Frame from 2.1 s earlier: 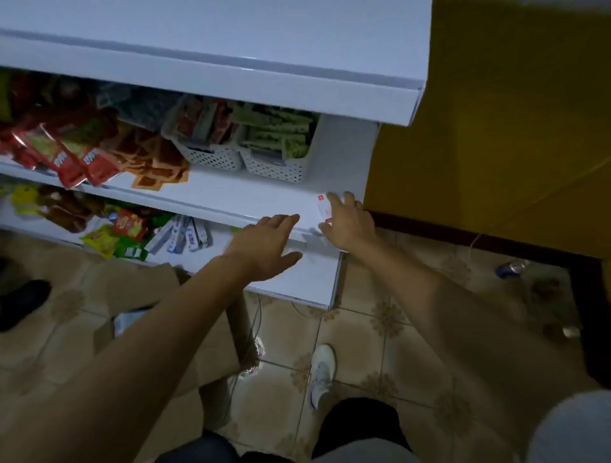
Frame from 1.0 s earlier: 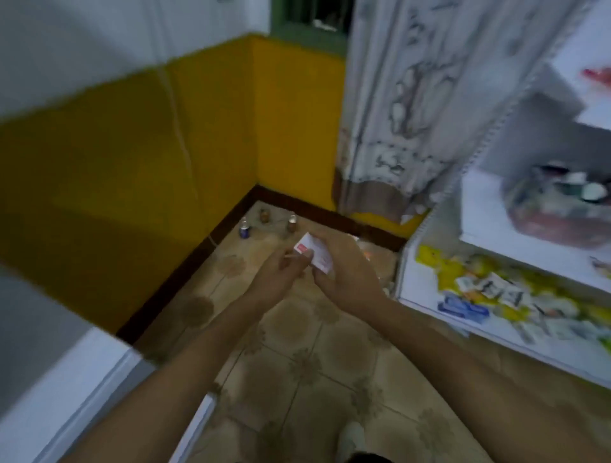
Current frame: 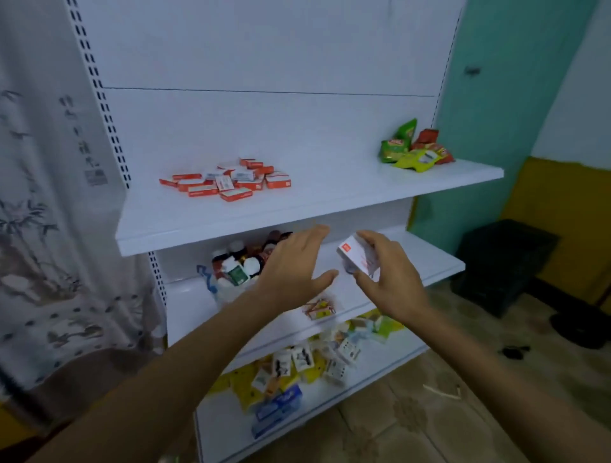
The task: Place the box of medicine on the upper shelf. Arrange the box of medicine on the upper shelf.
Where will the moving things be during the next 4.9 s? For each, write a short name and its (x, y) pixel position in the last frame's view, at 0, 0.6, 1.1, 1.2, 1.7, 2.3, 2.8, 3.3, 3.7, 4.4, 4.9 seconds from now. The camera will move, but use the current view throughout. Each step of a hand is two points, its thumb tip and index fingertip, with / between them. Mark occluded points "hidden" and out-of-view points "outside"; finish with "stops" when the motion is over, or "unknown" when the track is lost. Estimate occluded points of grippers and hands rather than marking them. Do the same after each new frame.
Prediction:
small white and red box: (357, 254) (368, 177) (357, 163) (358, 167) (354, 165) (353, 161) stops
small white and red box: (278, 180) (278, 180) (278, 180) (278, 180) (278, 180) (278, 180) (283, 182) (288, 181) (334, 175) (348, 170) (334, 169)
left hand: (336, 266)/(326, 223) (353, 176)/(352, 157) (356, 166)/(353, 151) (359, 164)/(354, 150) (356, 161)/(351, 149) (349, 160)/(340, 150) (307, 173)/(294, 170) (297, 183)/(290, 176) (338, 169)/(331, 151) (359, 163)/(346, 149) (360, 162)/(347, 154)
right hand: (354, 266)/(360, 230) (362, 184)/(367, 163) (351, 160)/(355, 159) (355, 155)/(360, 164) (358, 161)/(357, 157) (345, 156)/(347, 151) (290, 171)/(280, 165) (291, 180)/(285, 164) (336, 173)/(332, 162) (356, 159)/(353, 151) (351, 157)/(345, 155)

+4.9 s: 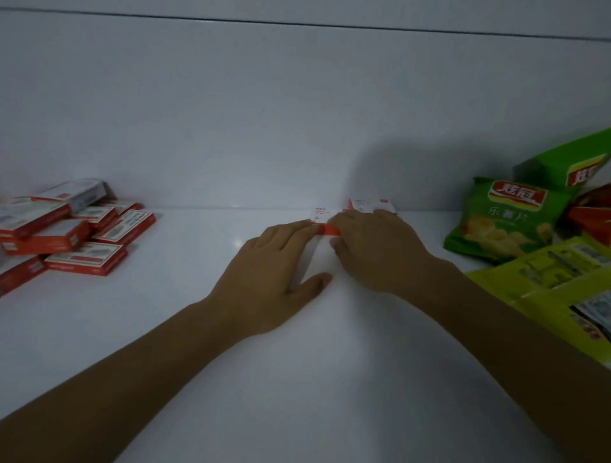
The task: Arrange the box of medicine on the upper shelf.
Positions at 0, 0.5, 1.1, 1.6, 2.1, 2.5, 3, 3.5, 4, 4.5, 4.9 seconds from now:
small white and red box: (327, 221) (331, 211) (329, 209) (336, 206) stops
small white and red box: outside outside outside outside outside outside outside outside (156, 247) (345, 264) (333, 256)
left hand: (330, 272)/(321, 222) (327, 271)/(316, 220) (333, 268)/(318, 218) (121, 326)/(123, 251) outside outside outside outside (112, 294)/(118, 220) (341, 288)/(330, 224) (330, 286)/(315, 230)
right hand: (334, 231)/(329, 215) (333, 232)/(337, 201) (329, 236)/(334, 200) (123, 290)/(134, 243) outside outside outside outside (108, 258)/(130, 215) (353, 263)/(362, 232) (326, 283)/(322, 246)

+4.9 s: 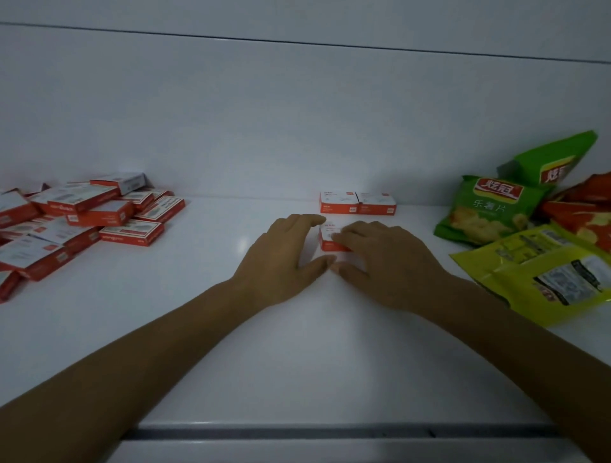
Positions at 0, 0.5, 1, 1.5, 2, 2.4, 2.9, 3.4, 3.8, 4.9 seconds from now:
small white and red box: (338, 238) (341, 214) stops
small white and red box: (31, 257) (31, 257) (31, 257) (31, 257) (110, 284) (202, 261) (366, 251) (378, 216) (377, 213) hidden
left hand: (335, 258)/(324, 213) (332, 256)/(324, 213) (280, 254)/(274, 203) (25, 328)/(26, 267) (28, 321)/(32, 266) (193, 281)/(191, 212) (361, 249)/(348, 210) (357, 252)/(353, 220) (357, 251)/(354, 220) (77, 299)/(70, 261)
right hand: (332, 254)/(329, 226) (336, 236)/(334, 205) (304, 240)/(300, 219) (23, 271)/(15, 245) (66, 324)/(99, 288) (207, 277)/(193, 233) (365, 254)/(360, 236) (363, 230)/(375, 212) (358, 233)/(363, 210) (75, 274)/(68, 230)

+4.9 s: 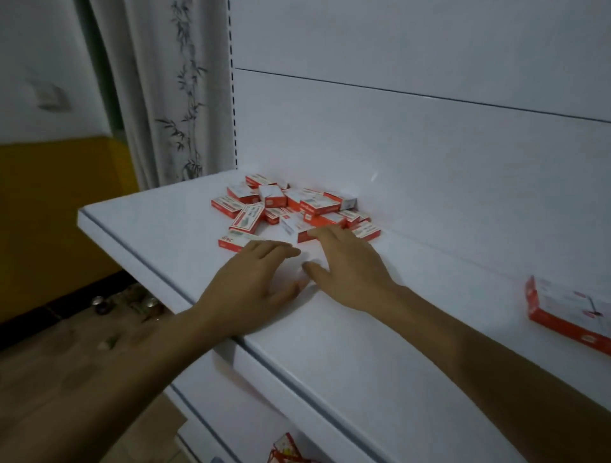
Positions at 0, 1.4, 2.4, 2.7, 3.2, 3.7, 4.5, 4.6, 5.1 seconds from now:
small white and red box: (326, 219) (520, 339) (538, 354) (571, 361) (548, 330) (561, 334) stops
small white and red box: (297, 227) (297, 227) (297, 227) (297, 227) (297, 227) (297, 227) (297, 227) (297, 227) (290, 212)
left hand: (308, 280)/(304, 249) (548, 310)/(538, 303) (515, 324)/(512, 285) (538, 350)/(531, 303) (542, 363)/(538, 316) (517, 346)/(529, 302) (206, 251)/(228, 226) (215, 250)/(236, 227) (254, 238)/(268, 210)
right hand: (301, 259)/(307, 226) (534, 302)/(531, 310) (533, 357)/(530, 332) (589, 378)/(560, 339) (558, 334)/(551, 302) (530, 333)/(550, 311) (240, 229)/(251, 214) (265, 216)/(279, 202) (273, 220)/(287, 193)

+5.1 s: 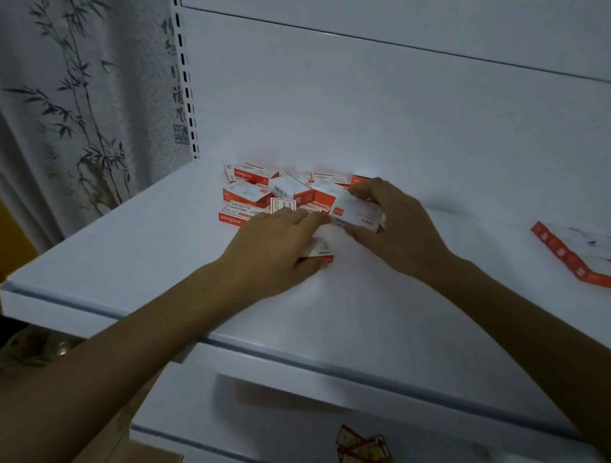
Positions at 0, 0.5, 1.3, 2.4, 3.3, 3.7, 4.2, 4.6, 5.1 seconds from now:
small white and red box: (356, 212) (453, 218) outside outside stops
small white and red box: (327, 192) (327, 192) (327, 192) (327, 192) (327, 192) (327, 192) (321, 195) (413, 212) (428, 236)
left hand: (335, 255)/(333, 215) (448, 213)/(442, 215) outside outside (539, 297)/(503, 249) (380, 272)/(367, 237) (345, 247)/(347, 236) (398, 219)/(376, 200) (425, 241)/(419, 218)
right hand: (342, 226)/(350, 190) (446, 244)/(449, 203) outside outside (533, 271)/(519, 236) (366, 222)/(365, 190) (313, 196)/(313, 176) (390, 222)/(399, 177) (424, 262)/(451, 212)

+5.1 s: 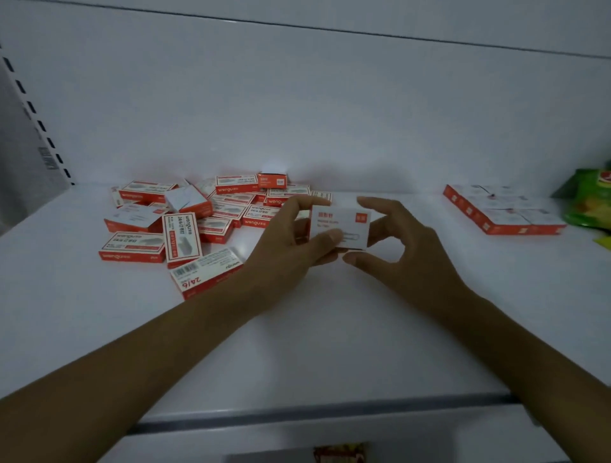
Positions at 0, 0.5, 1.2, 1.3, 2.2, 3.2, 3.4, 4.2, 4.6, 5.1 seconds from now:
small white and red box: (340, 227) (369, 229) (490, 252) (506, 252) (520, 239) (525, 239) stops
red and white staple box: (304, 216) (304, 216) (304, 216) (304, 216) (304, 216) (304, 216) (304, 216) (322, 194) (332, 200) (330, 193)
left hand: (338, 233)/(329, 209) (366, 260)/(349, 188) (492, 266)/(473, 231) (509, 268)/(486, 232) (517, 247)/(499, 212) (475, 250)/(454, 208) (382, 252)/(366, 215) (302, 225)/(286, 160) (314, 221)/(310, 169) (315, 209)/(306, 168)
right hand: (342, 255)/(359, 197) (377, 257)/(386, 215) (520, 279)/(506, 242) (537, 278)/(514, 251) (545, 243)/(519, 236) (493, 249)/(468, 225) (398, 245)/(382, 215) (323, 215)/(330, 169) (347, 174)/(321, 196) (342, 180)/(330, 179)

